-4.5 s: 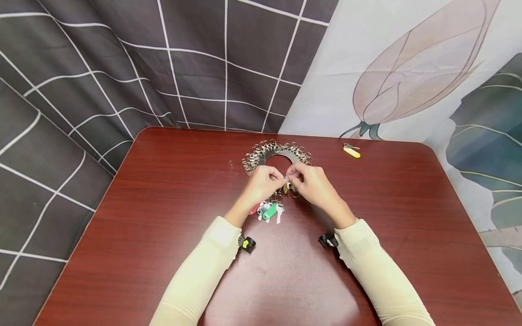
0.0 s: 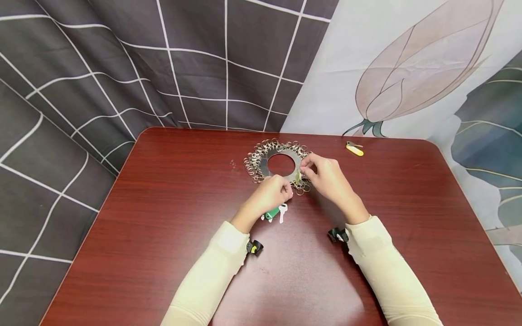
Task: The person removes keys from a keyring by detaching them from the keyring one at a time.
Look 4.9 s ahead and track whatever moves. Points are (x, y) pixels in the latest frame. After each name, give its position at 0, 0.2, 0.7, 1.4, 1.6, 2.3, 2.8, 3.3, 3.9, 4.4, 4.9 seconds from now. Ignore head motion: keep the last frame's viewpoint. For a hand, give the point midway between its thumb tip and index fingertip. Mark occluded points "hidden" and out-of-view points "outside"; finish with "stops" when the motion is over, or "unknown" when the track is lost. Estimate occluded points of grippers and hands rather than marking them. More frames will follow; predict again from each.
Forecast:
key with yellow tag: (299, 177) (301, 175) (308, 168) (341, 156) (351, 154) (375, 156) hidden hidden hidden (359, 159) (359, 159)
left hand: (295, 196) (297, 199) (298, 196) (284, 179) (276, 179) (251, 183) (249, 181) (256, 187) (260, 186) (266, 182) (272, 188)
right hand: (305, 167) (307, 166) (318, 160) (353, 146) (364, 143) (384, 149) (366, 149) (355, 152) (347, 147) (309, 164) (288, 192)

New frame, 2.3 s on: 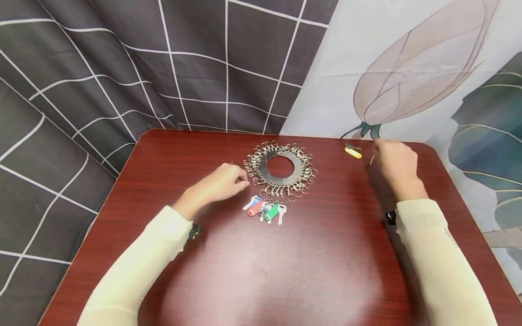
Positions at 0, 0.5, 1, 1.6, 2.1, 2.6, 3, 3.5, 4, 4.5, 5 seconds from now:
key with yellow tag: (373, 158) hidden hidden hidden (356, 161) stops
key with green tag: (273, 212) (273, 212) (273, 212) (273, 212) (273, 212) (273, 212) (273, 212) (283, 211) stops
left hand: (250, 185) (248, 182) (255, 188) (259, 187) (265, 183) (271, 189) (274, 197) (277, 202) (283, 202) (283, 198) (286, 196)
right hand: (382, 152) (364, 151) (354, 154) (345, 149) (308, 166) (286, 193) (284, 203) (290, 200) stops

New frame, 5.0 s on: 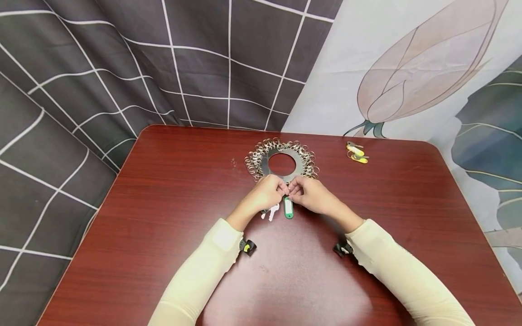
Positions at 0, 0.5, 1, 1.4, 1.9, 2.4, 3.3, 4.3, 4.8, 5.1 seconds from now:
key with green tag: (289, 207) (294, 204) (293, 199) stops
right hand: (292, 196) (295, 192) (291, 187) (290, 188) (290, 187) (290, 186) stops

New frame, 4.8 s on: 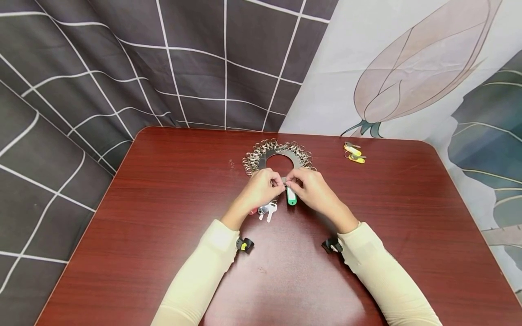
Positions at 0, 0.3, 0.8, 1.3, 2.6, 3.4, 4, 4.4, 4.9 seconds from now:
key with green tag: (291, 196) (292, 196) (292, 196) (292, 196) (292, 196) (304, 183) (311, 177) (322, 170) (347, 160)
left hand: (286, 190) (286, 191) (286, 190) (288, 190) (288, 192) (288, 201) (285, 201) (275, 198) (254, 194)
right hand: (290, 183) (290, 184) (289, 184) (290, 185) (291, 184) (306, 170) (317, 165) (331, 157) (357, 149)

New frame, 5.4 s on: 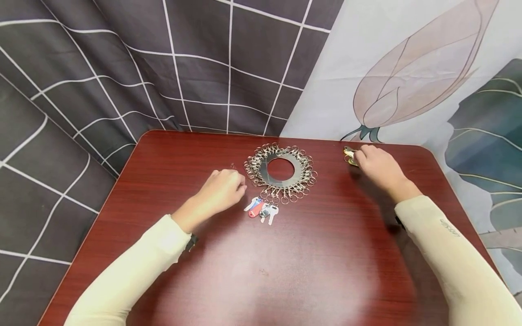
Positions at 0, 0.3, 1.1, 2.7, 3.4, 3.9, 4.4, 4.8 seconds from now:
left hand: (243, 190) (245, 185) (261, 199) (272, 199) (270, 202) (268, 206) (269, 205) (276, 199)
right hand: (364, 157) (357, 160) (353, 164) (304, 178) (286, 203) (283, 207) (285, 202) (289, 200)

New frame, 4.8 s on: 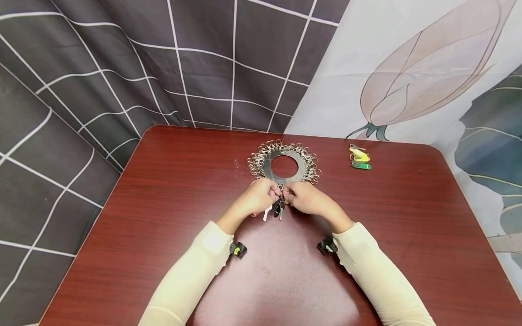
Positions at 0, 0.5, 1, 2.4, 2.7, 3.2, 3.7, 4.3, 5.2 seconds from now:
key with black tag: (278, 208) (280, 207) (281, 205) (288, 198) stops
left hand: (279, 197) (279, 196) (283, 194) (284, 190) stops
right hand: (293, 198) (289, 195) (287, 192) (287, 187) stops

